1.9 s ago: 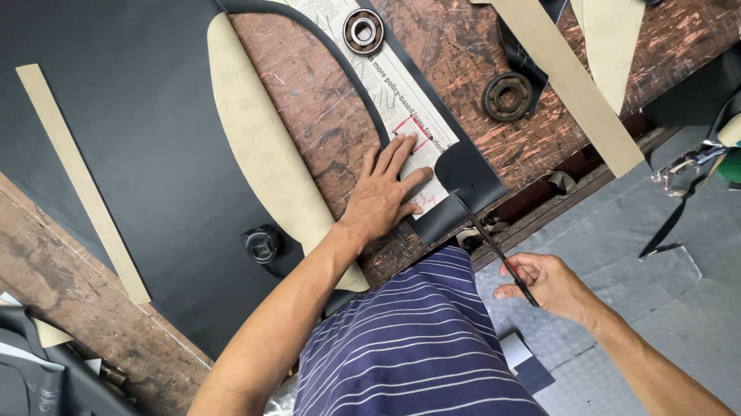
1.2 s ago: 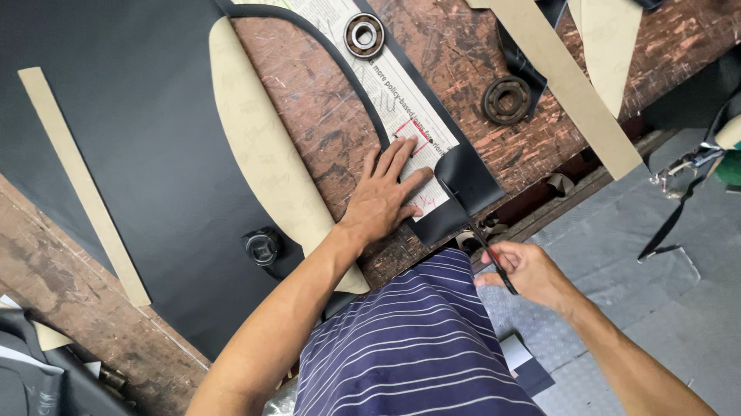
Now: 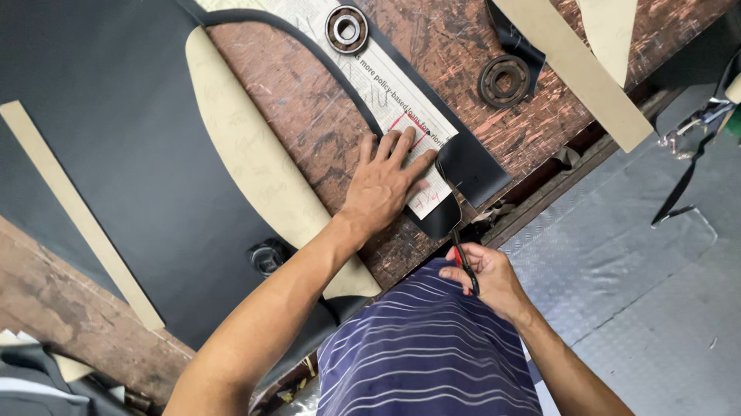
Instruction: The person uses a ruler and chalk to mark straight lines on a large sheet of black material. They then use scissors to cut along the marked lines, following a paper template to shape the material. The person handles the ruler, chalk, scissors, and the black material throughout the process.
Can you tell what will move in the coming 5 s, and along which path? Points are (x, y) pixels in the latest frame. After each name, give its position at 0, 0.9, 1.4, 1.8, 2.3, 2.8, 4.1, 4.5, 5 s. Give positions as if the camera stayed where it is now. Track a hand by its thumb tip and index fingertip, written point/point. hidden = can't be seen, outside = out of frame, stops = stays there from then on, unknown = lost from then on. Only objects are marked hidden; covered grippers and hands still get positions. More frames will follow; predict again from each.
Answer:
red and black scissors: (457, 235) (406, 232) (363, 236) (354, 232) (353, 228) (351, 226) (507, 103) outside outside
left hand: (425, 184)/(434, 149) (392, 155)/(423, 135) (386, 156)/(414, 132) (383, 156)/(414, 129) (385, 153)/(416, 125) (380, 159)/(413, 124) (417, 137)/(404, 116) (421, 112)/(404, 99) outside
right hand: (442, 273)/(445, 261) (375, 260)/(379, 254) (343, 233)/(349, 233) (339, 218)/(346, 219) (342, 205)/(350, 209) (344, 195)/(355, 193) (503, 152)/(508, 132) outside outside

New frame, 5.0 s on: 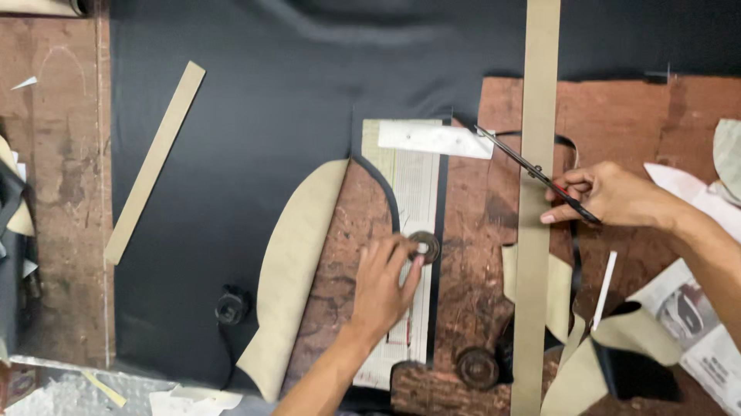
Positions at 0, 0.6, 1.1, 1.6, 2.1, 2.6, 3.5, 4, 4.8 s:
red and black scissors: (542, 177) (536, 185) (497, 186) (558, 141) (462, 194) (445, 179) (442, 177) (458, 178) (549, 120)
flat silver metal plate: (435, 140) (435, 123) (426, 145) (431, 144) (425, 149) (417, 153) (417, 151) (419, 152) (431, 144)
left hand: (417, 262)/(413, 248) (431, 152)/(420, 112) (432, 148)/(420, 131) (430, 145)/(424, 114) (413, 149)/(415, 114) (408, 151)/(409, 114) (405, 153)/(407, 114) (411, 149)/(409, 116) (428, 147)/(428, 115)
right hand: (543, 221)/(554, 205) (542, 226)/(548, 215) (494, 227)/(501, 217) (579, 182)/(577, 168) (448, 233)/(461, 232) (418, 215)/(435, 213) (415, 212)/(430, 211) (444, 214)/(449, 210) (589, 147)/(571, 136)

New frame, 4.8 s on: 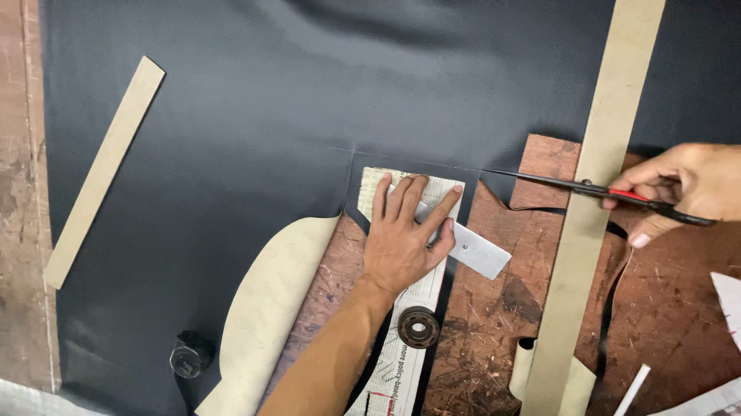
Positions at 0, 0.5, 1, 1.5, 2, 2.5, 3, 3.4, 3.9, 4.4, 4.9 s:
red and black scissors: (596, 190) (589, 188) (592, 189) (578, 188) (556, 184) (520, 179) (476, 173) (458, 173) (538, 195) (688, 245) (688, 245)
shiny ball bearing weight: (418, 327) (418, 327) (418, 327) (418, 327) (418, 327) (418, 327) (418, 327) (418, 327) (418, 327) (418, 327) (493, 312)
flat silver metal plate: (455, 237) (454, 237) (454, 237) (453, 239) (453, 239) (452, 239) (448, 243) (444, 242) (449, 255) (412, 244) (412, 244)
left hand: (449, 224)/(457, 188) (447, 222)/(456, 186) (448, 222)/(456, 186) (449, 225)/(455, 187) (450, 225)/(457, 186) (450, 225)/(456, 190) (448, 228)/(453, 193) (450, 228)/(453, 193) (449, 236)/(452, 202) (372, 407)/(369, 374) outside
right hand: (637, 243)/(616, 214) (627, 239)/(611, 211) (633, 239)/(616, 211) (614, 238)/(602, 211) (592, 233)/(576, 204) (557, 227)/(590, 198) (507, 224)/(505, 191) (484, 222)/(485, 190) (562, 259)/(575, 199) (458, 336)/(460, 300) (469, 314)/(497, 294)

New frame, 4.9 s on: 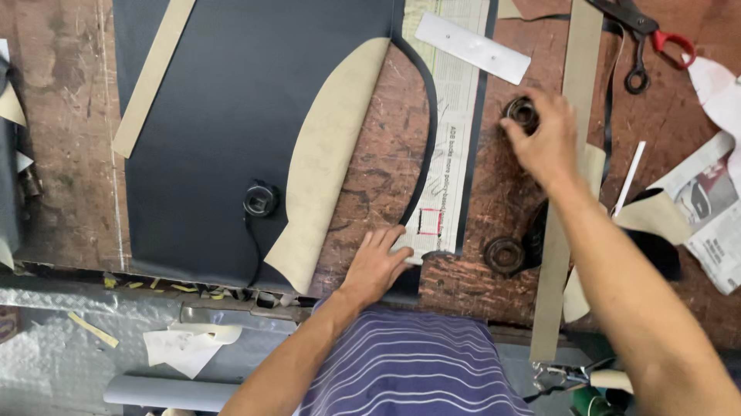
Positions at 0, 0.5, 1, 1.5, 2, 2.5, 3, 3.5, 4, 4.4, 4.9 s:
short beige ruler: (160, 58) (160, 58) (149, 39) (141, 58) (137, 76) (375, 252) (367, 245) (358, 238) stops
white chalk pencil: (630, 178) (630, 178) (661, 133) (642, 136) (649, 148) (503, 258) (486, 252) (478, 252) (477, 249) (478, 248) (512, 252)
shiny ball bearing weight: (522, 114) (521, 99) stops
newspaper template: (456, 116) (406, 92) stops
left hand: (407, 268)/(409, 253) (179, 108)/(165, 99) (110, 149)/(91, 142) (126, 160)/(91, 153) (117, 168)/(111, 157) (274, 267)/(281, 258) (363, 259)/(373, 233) (372, 254)/(379, 234) (371, 251)/(384, 232) (370, 253)/(387, 232) (365, 255)/(390, 232)
right hand: (503, 123)/(524, 93) (605, 161)/(629, 147) (634, 153)/(640, 147) (631, 153)/(638, 151) (657, 135)/(664, 131) (484, 249)/(500, 235) (472, 260)/(482, 231) (465, 253)/(477, 232) (464, 250)/(475, 230) (466, 250)/(477, 228) (507, 231)/(491, 224)

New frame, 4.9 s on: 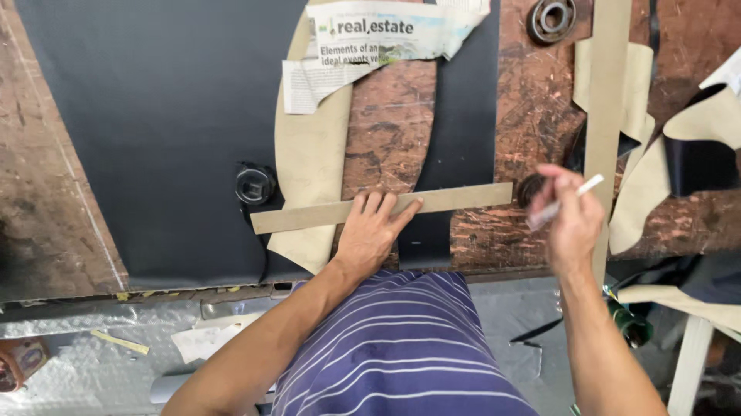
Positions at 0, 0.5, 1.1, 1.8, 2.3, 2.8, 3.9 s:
short beige ruler: (383, 208) (378, 208) (377, 208) (385, 184) (393, 157) (390, 158) (390, 184)
white chalk pencil: (566, 200) (487, 179) (494, 175) (534, 157) (531, 143) (530, 144) (526, 169)
left hand: (392, 227)/(417, 198) (396, 224)/(423, 197) (394, 224)/(421, 195) (406, 189)/(424, 153) (421, 167)/(430, 140) (418, 168)/(429, 142) (417, 193)/(426, 166)
right hand: (555, 177)/(534, 172) (471, 182)/(467, 180) (473, 177)/(474, 172) (514, 172)/(510, 153) (507, 164)/(512, 140) (507, 162)/(509, 141) (501, 187)/(506, 165)

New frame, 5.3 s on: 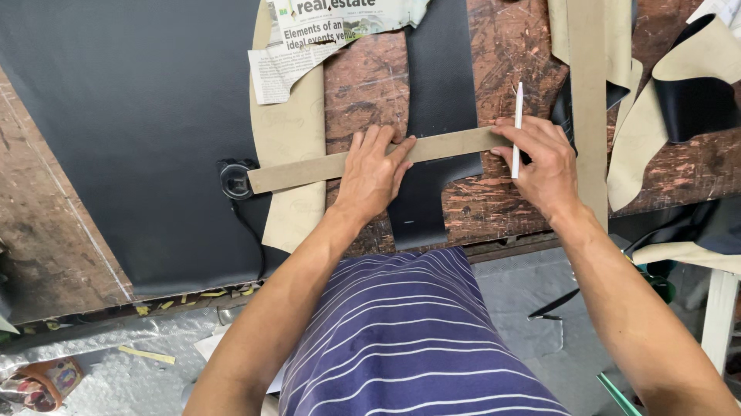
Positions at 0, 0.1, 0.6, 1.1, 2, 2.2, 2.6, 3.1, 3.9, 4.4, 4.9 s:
short beige ruler: (379, 158) (378, 159) (377, 159) (376, 158) (377, 158) (375, 159) (377, 159) (375, 158) (372, 189) (441, 222) (421, 222)
white chalk pencil: (518, 131) (518, 130) (517, 129) (516, 129) (521, 126) (512, 121) (469, 120) (449, 118) (482, 168) (499, 291) (449, 285)
left hand: (408, 164)/(413, 135) (408, 164)/(413, 135) (409, 163)/(414, 135) (409, 163)/(412, 134) (396, 164)/(414, 146) (392, 165)/(414, 146) (396, 165)/(416, 147) (392, 164)/(414, 144) (413, 197)/(427, 174) (406, 191)/(399, 144) (420, 184)/(427, 118)
right hand: (495, 151)/(497, 128) (494, 150)/(497, 128) (496, 149)/(497, 127) (494, 149)/(496, 126) (503, 136)/(499, 112) (495, 122)/(485, 112) (452, 121)/(446, 122) (434, 130)/(430, 121) (461, 191)/(459, 163) (483, 286)/(485, 279) (439, 278)/(439, 272)

